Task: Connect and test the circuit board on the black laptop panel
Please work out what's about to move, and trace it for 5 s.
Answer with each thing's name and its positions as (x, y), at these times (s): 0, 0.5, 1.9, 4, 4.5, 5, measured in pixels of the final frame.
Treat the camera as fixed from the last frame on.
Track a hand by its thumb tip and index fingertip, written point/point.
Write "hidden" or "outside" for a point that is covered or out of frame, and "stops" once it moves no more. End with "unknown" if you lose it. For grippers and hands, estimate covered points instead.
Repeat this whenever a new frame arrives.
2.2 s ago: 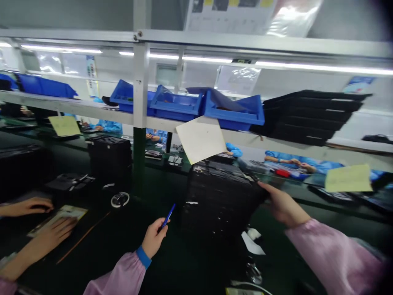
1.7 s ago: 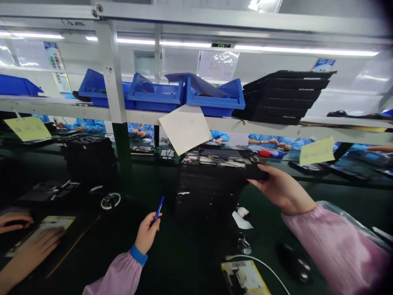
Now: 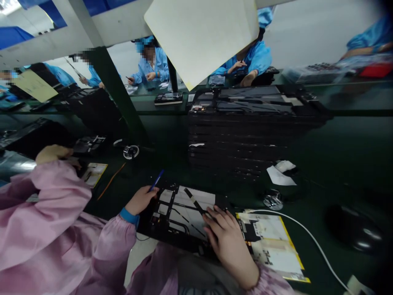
blue pen: (156, 182) (163, 187) (153, 183) (147, 177) (153, 178) (161, 182)
black laptop panel: (184, 215) (189, 218) (184, 216) (192, 213) (184, 210) (185, 210)
circuit board with yellow-edged battery: (270, 244) (270, 244) (270, 244) (270, 244) (289, 238) (282, 230)
left hand: (158, 190)/(160, 192) (160, 195)/(161, 196) (159, 195)/(155, 191) (164, 188)/(161, 179) (164, 186)/(160, 179) (168, 186)/(165, 177)
right hand: (208, 227)/(201, 216) (218, 227)/(210, 206) (205, 229)/(208, 231) (240, 210)/(232, 203) (251, 242)/(249, 220) (242, 236)/(245, 218)

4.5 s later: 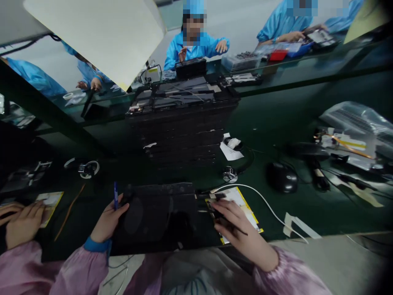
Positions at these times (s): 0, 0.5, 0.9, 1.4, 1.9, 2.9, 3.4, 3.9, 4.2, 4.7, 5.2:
blue pen: (116, 197) (126, 198) (142, 184) (223, 187) (215, 180) (221, 191) (222, 193) (220, 189) (238, 205) (231, 194) (222, 195)
black laptop panel: (156, 218) (159, 216) (185, 200) stops
circuit board with yellow-edged battery: (233, 214) (229, 210) (227, 209) (226, 208) (224, 207) (227, 204) (228, 204) (228, 205) (228, 203) (231, 204) (227, 204)
left hand: (130, 202)/(127, 194) (133, 200)/(130, 192) (147, 186)/(134, 170) (218, 195)/(213, 198) (217, 197)/(210, 199) (207, 196)/(206, 201) (207, 196)/(205, 199) (210, 192)/(208, 195) (222, 207)/(218, 207) (233, 207)/(224, 211) (212, 201)/(207, 205)
right hand: (216, 225)/(212, 206) (210, 222)/(210, 204) (216, 222)/(213, 208) (228, 221)/(232, 212) (216, 231)/(213, 201) (214, 224)/(213, 200) (214, 223)/(211, 200) (211, 230)/(210, 199) (249, 211)/(241, 197) (235, 211)/(228, 213) (217, 203)/(213, 203)

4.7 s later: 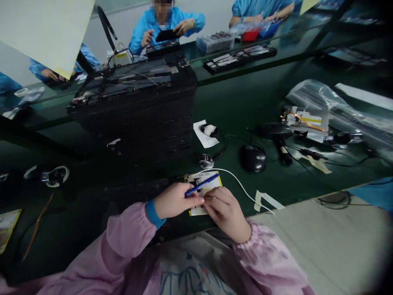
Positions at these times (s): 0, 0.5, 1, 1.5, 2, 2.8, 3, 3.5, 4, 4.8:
blue pen: (201, 185) (197, 186) (199, 189) (200, 191) (129, 180) (86, 180) (83, 182) (79, 189) (83, 190) (82, 184)
black laptop panel: (136, 203) (136, 203) (136, 203) (136, 203) (136, 203) (114, 219) (109, 220) (97, 233) (101, 234) (118, 221)
circuit board with yellow-edged battery: (205, 193) (204, 193) (205, 194) (206, 194) (205, 194) (201, 194) (201, 197) (197, 203) (197, 203) (201, 197)
left hand: (203, 198)/(197, 203) (187, 194)/(183, 198) (187, 195)/(184, 198) (186, 197)/(184, 199) (135, 187)/(132, 186) (98, 186)/(101, 188) (96, 188)/(100, 188) (92, 194)/(97, 196) (94, 195)/(97, 199) (95, 191)/(100, 193)
right hand: (205, 201)/(200, 204) (193, 195)/(189, 195) (194, 196)/(191, 193) (192, 196)/(190, 194) (192, 198)/(192, 196) (191, 198)/(196, 177) (193, 199)/(195, 179) (156, 238)/(148, 219) (147, 251)/(133, 241) (197, 191)/(198, 179)

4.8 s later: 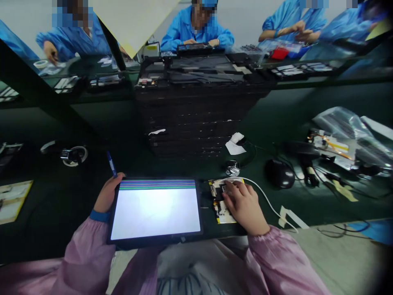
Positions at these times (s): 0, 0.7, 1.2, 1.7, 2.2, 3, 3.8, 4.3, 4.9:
blue pen: (112, 165) (112, 165) (111, 164) (112, 163) (114, 166) (225, 189) stops
black laptop panel: (156, 210) (157, 210) (156, 210) (156, 210) (156, 210) (161, 203) stops
circuit board with yellow-edged battery: (228, 200) (228, 201) (227, 200) (227, 201) (231, 200) (239, 200) stops
left hand: (125, 174)/(126, 177) (125, 175)/(124, 176) (127, 175)/(124, 177) (127, 174)/(124, 177) (126, 177)/(122, 179) (216, 192)/(215, 194) (209, 193)/(207, 194) stops
right hand: (224, 193)/(224, 181) (226, 192)/(225, 182) (226, 191)/(226, 182) (226, 191)/(225, 182) (228, 195)/(227, 186) (220, 200)/(219, 201) stops

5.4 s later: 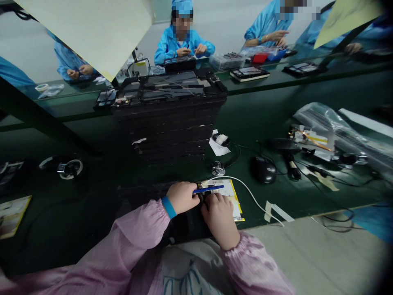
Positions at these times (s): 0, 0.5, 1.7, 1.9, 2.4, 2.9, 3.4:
right hand: (206, 203)/(207, 203) (207, 203)/(208, 202) (212, 204)/(208, 201) (207, 198)/(200, 197) (205, 196)/(201, 199) (205, 194)/(199, 199) (206, 194)/(203, 201)

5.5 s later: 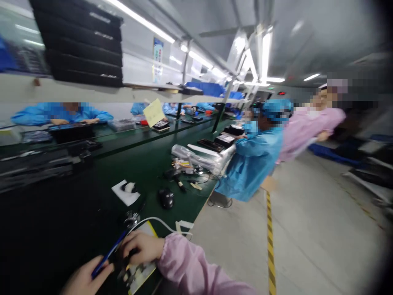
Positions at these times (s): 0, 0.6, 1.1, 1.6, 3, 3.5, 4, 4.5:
blue pen: (109, 254) (114, 257) (110, 253) (140, 292) (146, 285) (146, 285) (147, 285) (150, 289)
circuit board with yellow-edged battery: (136, 261) (139, 262) (145, 262) (147, 264) stops
left hand: (114, 263)/(112, 271) (114, 273)/(112, 275) (107, 269)/(106, 260) outside outside outside outside outside
right hand: (123, 265)/(127, 259) (136, 289)/(140, 288) (132, 286)/(126, 292) (127, 289)/(127, 288) (126, 286)/(125, 289) (126, 284)/(126, 288) (126, 284)/(126, 290) (133, 290)/(127, 289)

